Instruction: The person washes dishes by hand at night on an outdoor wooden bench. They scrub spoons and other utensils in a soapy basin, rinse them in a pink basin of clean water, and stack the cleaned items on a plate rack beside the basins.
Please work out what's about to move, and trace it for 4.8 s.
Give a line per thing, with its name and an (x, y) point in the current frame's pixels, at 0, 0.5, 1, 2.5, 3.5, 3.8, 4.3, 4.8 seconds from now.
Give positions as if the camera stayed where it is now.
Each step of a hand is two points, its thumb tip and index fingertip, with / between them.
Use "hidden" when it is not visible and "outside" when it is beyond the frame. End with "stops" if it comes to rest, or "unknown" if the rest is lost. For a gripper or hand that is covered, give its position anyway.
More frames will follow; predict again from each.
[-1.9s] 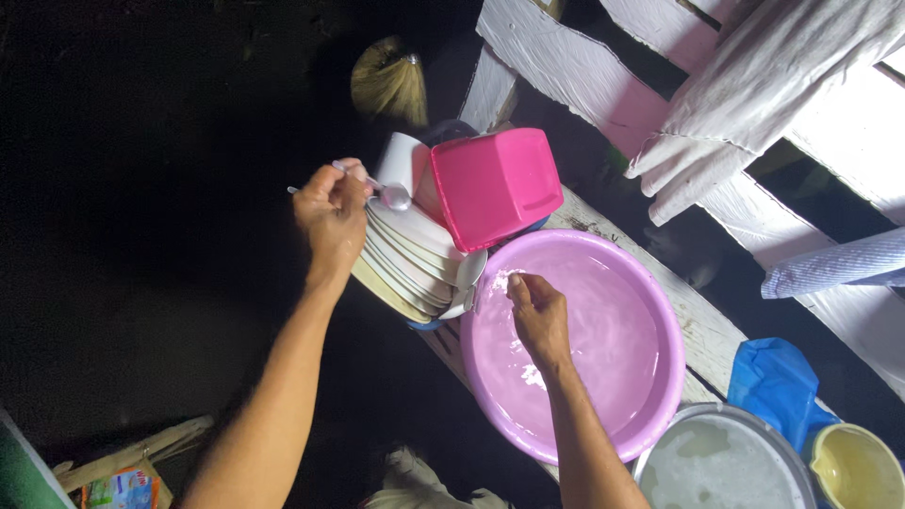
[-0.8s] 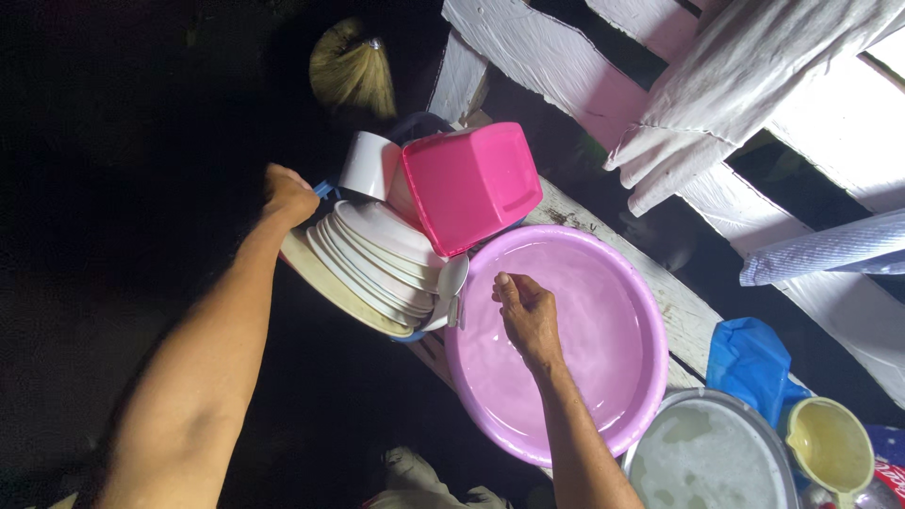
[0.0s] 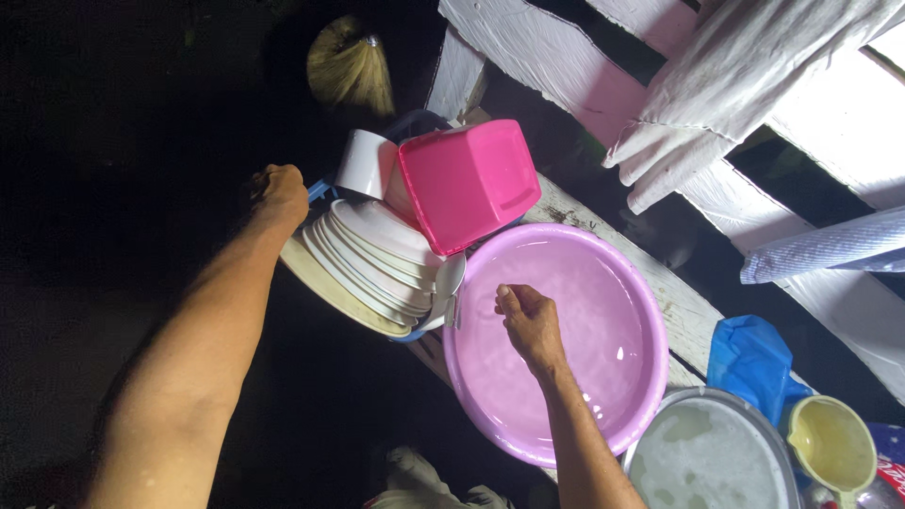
left hand: (302, 203)/(279, 182) (302, 200)/(292, 192) (342, 173)/(336, 174) (635, 435)/(627, 430) outside outside outside outside/(695, 470)
right hand: (502, 288)/(499, 292) (500, 287)/(497, 293) (508, 299)/(505, 302) (653, 435)/(642, 432) outside (681, 504)/(681, 492) (670, 488)/(698, 470) outside/(668, 482)

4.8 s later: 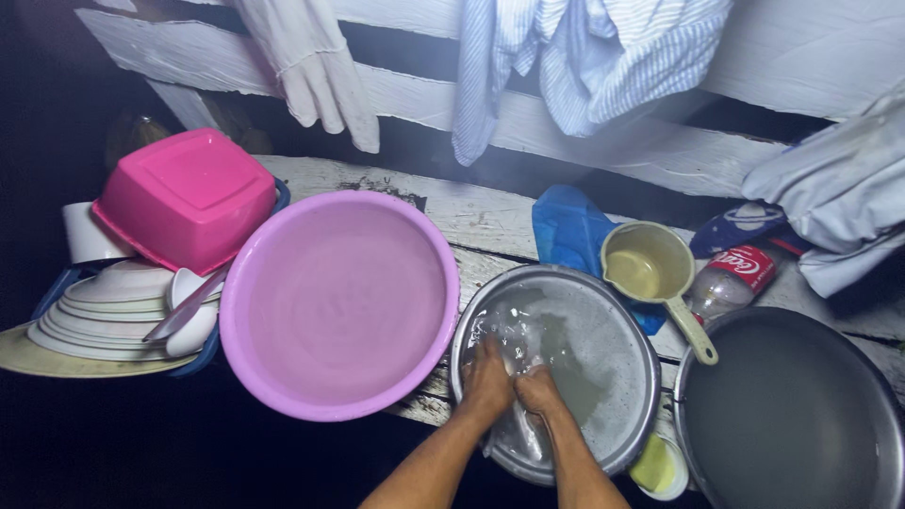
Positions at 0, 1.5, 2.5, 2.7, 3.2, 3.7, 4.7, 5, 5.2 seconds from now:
metal spoon: hidden (595, 362) (797, 477) (783, 486) (796, 478) (775, 479) (790, 467) (784, 475) (774, 481)
left hand: (512, 381)/(487, 333) (555, 377)/(548, 352) (795, 492)/(766, 447) (789, 493)/(763, 457) outside/(766, 497) (769, 488)/(758, 481) (766, 488)/(748, 472) (772, 492)/(763, 484) (783, 491)/(751, 481)
right hand: (508, 382)/(510, 358) (595, 361)/(586, 356) (764, 463)/(761, 455) (762, 473)/(763, 462) (765, 483)/(789, 478) (800, 467)/(787, 473) (796, 451)/(778, 451) (798, 458)/(794, 457) (817, 469)/(786, 465)

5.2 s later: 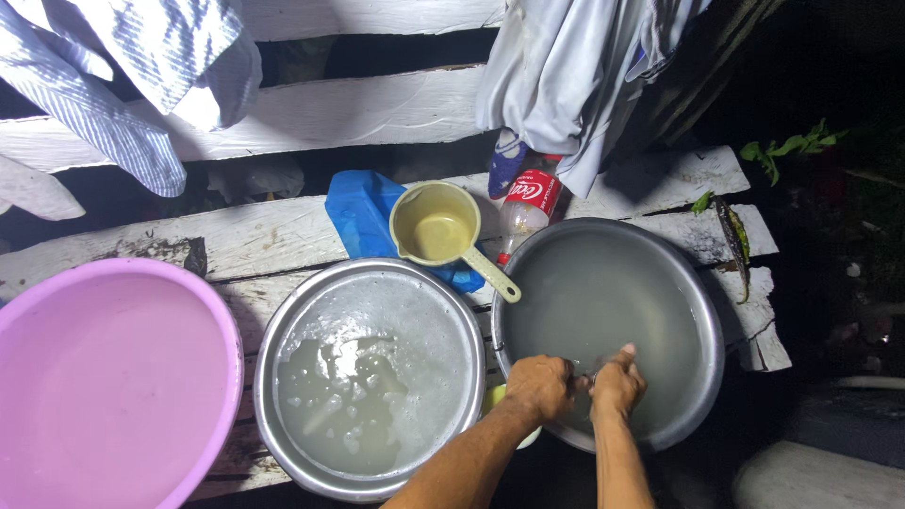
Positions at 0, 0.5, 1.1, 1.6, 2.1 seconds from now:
metal spoon: (588, 376) (591, 370) (600, 347) (611, 355) (605, 354)
left hand: (584, 387)/(563, 388) (578, 396)/(568, 392) (561, 390)/(559, 378) (562, 388)/(563, 375) (568, 385)/(558, 378)
right hand: (624, 347)/(605, 354) (615, 345)/(601, 352) (600, 346)/(601, 343) (600, 343)/(615, 341) (611, 341)/(601, 345)

